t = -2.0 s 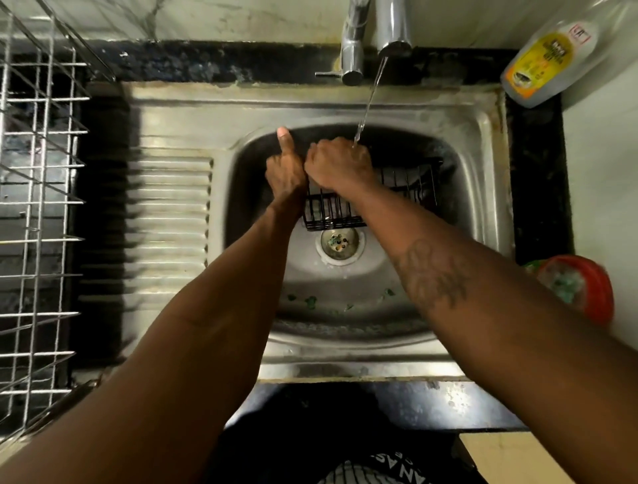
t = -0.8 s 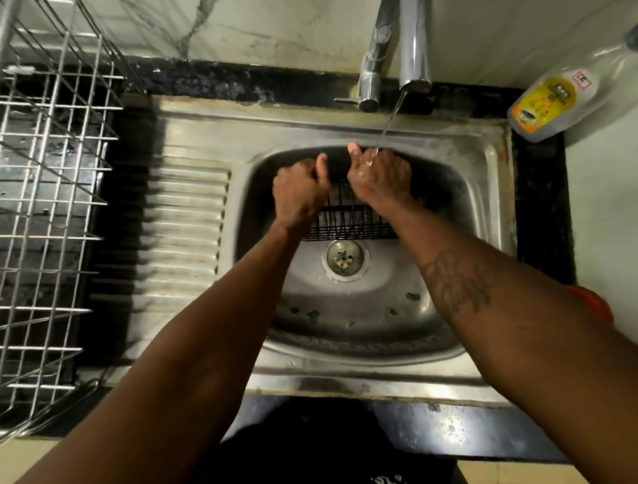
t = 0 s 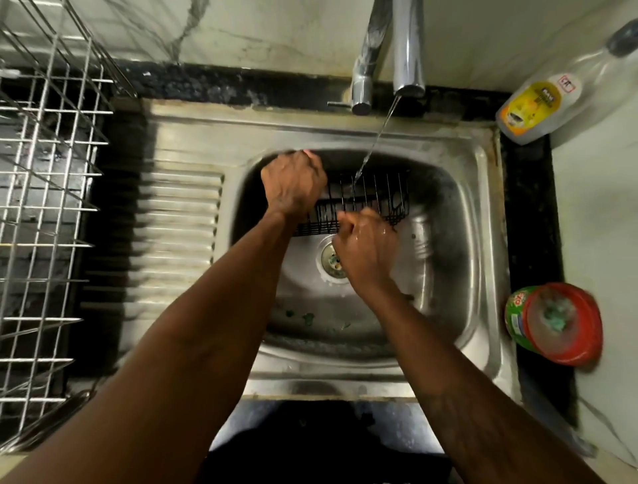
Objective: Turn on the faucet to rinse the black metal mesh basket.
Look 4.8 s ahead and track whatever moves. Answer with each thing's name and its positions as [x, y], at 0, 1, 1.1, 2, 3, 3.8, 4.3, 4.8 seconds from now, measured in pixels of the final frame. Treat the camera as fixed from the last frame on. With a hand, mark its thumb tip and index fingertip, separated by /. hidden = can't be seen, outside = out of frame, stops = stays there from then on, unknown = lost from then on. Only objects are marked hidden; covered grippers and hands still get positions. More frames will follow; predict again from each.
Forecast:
black metal wire basket: [347, 202] [343, 207] [338, 205] [343, 209] [340, 202] [356, 192] [361, 192] [352, 193]
left hand: [309, 150]/[304, 180] [308, 155]/[303, 186] [308, 152]/[302, 182] [311, 158]/[306, 194] [302, 159]/[294, 182] [301, 166]/[308, 181] [353, 116]/[362, 152] [330, 127]/[340, 146]
right hand: [346, 217]/[341, 218] [357, 185]/[355, 192] [363, 185]/[362, 194] [374, 203]/[374, 211] [383, 176]/[390, 184] [360, 136]/[366, 134] [371, 94]/[373, 138] [347, 118]/[343, 147]

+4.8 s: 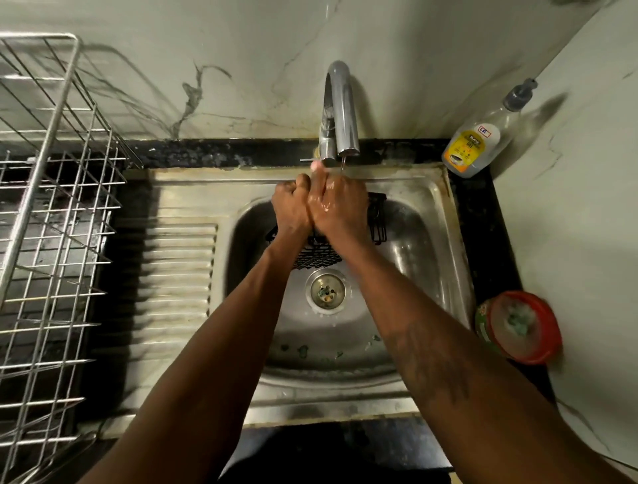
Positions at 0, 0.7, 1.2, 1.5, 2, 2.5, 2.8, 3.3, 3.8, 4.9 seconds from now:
black metal wire basket: [326, 230] [329, 230] [325, 232] [327, 236] [319, 239] [320, 240] [320, 243] [322, 239] [327, 232] [317, 248]
left hand: [303, 178]/[312, 193] [307, 175]/[308, 196] [309, 180]/[317, 205] [313, 187]/[321, 208] [294, 195]/[296, 217] [307, 198]/[311, 217] [288, 210]/[288, 226] [291, 202]/[290, 215] [303, 174]/[308, 204] [267, 223]/[269, 242]
right hand: [315, 171]/[315, 193] [332, 162]/[341, 189] [337, 212]/[345, 190] [338, 201]/[337, 220] [307, 202]/[309, 227] [326, 212]/[324, 203] [325, 187]/[331, 198] [340, 169]/[344, 201] [313, 159]/[317, 185] [333, 190]/[342, 224]

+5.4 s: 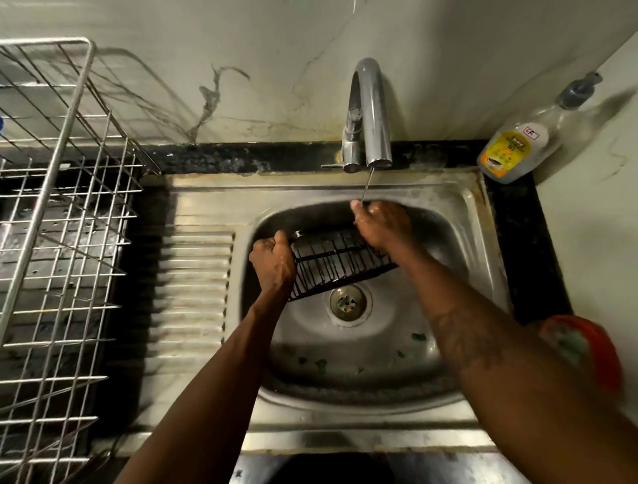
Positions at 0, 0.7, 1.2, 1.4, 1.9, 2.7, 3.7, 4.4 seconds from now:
black metal wire basket: [337, 260] [337, 258] [353, 260] [352, 261] [346, 273] [337, 252] stops
left hand: [281, 233]/[284, 254] [282, 230]/[286, 250] [294, 236]/[297, 255] [288, 240]/[292, 262] [293, 245]/[292, 258] [295, 232]/[300, 244] [305, 190]/[314, 223] [302, 189]/[310, 224]
right hand: [354, 199]/[362, 229] [366, 198]/[364, 236] [364, 202]/[382, 192] [334, 214]/[367, 210] [364, 213]/[369, 240] [327, 199]/[355, 210] [341, 202]/[354, 225] [322, 182]/[337, 206]

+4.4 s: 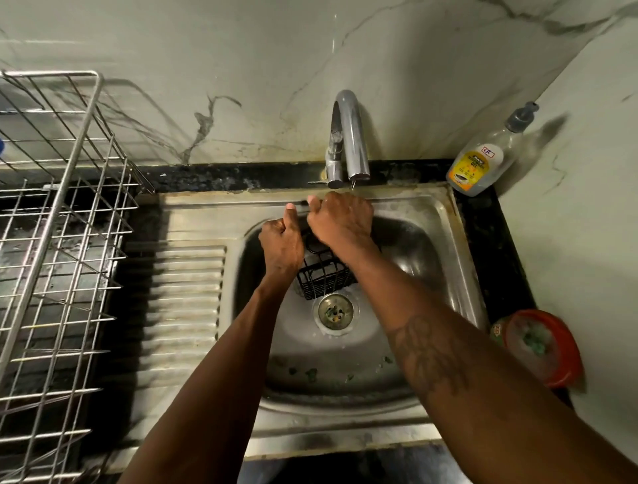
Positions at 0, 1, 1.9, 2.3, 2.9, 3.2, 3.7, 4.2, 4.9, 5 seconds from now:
left hand: [291, 204]/[299, 236] [294, 211]/[306, 239] [287, 218]/[303, 244] [296, 223]/[303, 256] [300, 214]/[306, 239] [290, 213]/[301, 233] [293, 221]/[307, 245] [301, 223]/[311, 254] [300, 228]/[304, 253] [299, 229]/[297, 253]
right hand: [309, 197]/[323, 219] [328, 204]/[352, 233] [311, 232]/[307, 250] unknown

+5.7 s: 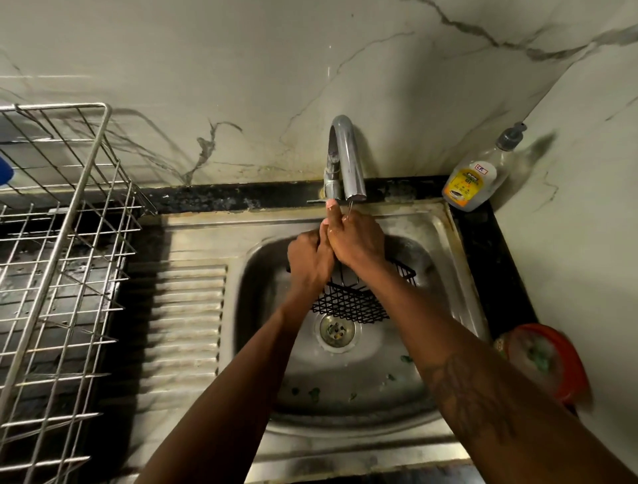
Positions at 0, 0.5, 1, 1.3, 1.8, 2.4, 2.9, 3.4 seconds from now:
black metal wire basket: [351, 285] [351, 269] [327, 272] [328, 276] [341, 279] [334, 284] [323, 288] [339, 289]
left hand: [319, 223]/[329, 247] [304, 225]/[313, 248] [279, 232]/[284, 252] [283, 238]/[291, 262] [289, 241]/[300, 262] [304, 241]/[299, 270] [280, 231]/[288, 257] [279, 242]/[283, 255]
right hand: [326, 204]/[333, 241] [337, 218]/[338, 253] [333, 222]/[333, 257] [345, 230]/[347, 268] [313, 231]/[308, 255] [355, 228]/[351, 246] [339, 234]/[341, 248] [312, 231]/[337, 233]

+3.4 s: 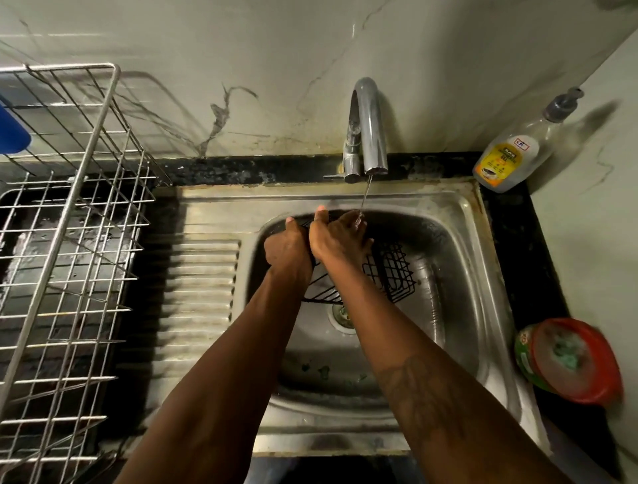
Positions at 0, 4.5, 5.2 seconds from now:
black metal wire basket: [354, 269] [335, 258] [324, 257]
left hand: [293, 217]/[298, 231] [286, 212]/[292, 221] [279, 209]/[294, 228]
right hand: [328, 208]/[355, 211] [358, 212]/[355, 228] [350, 207]/[352, 225]

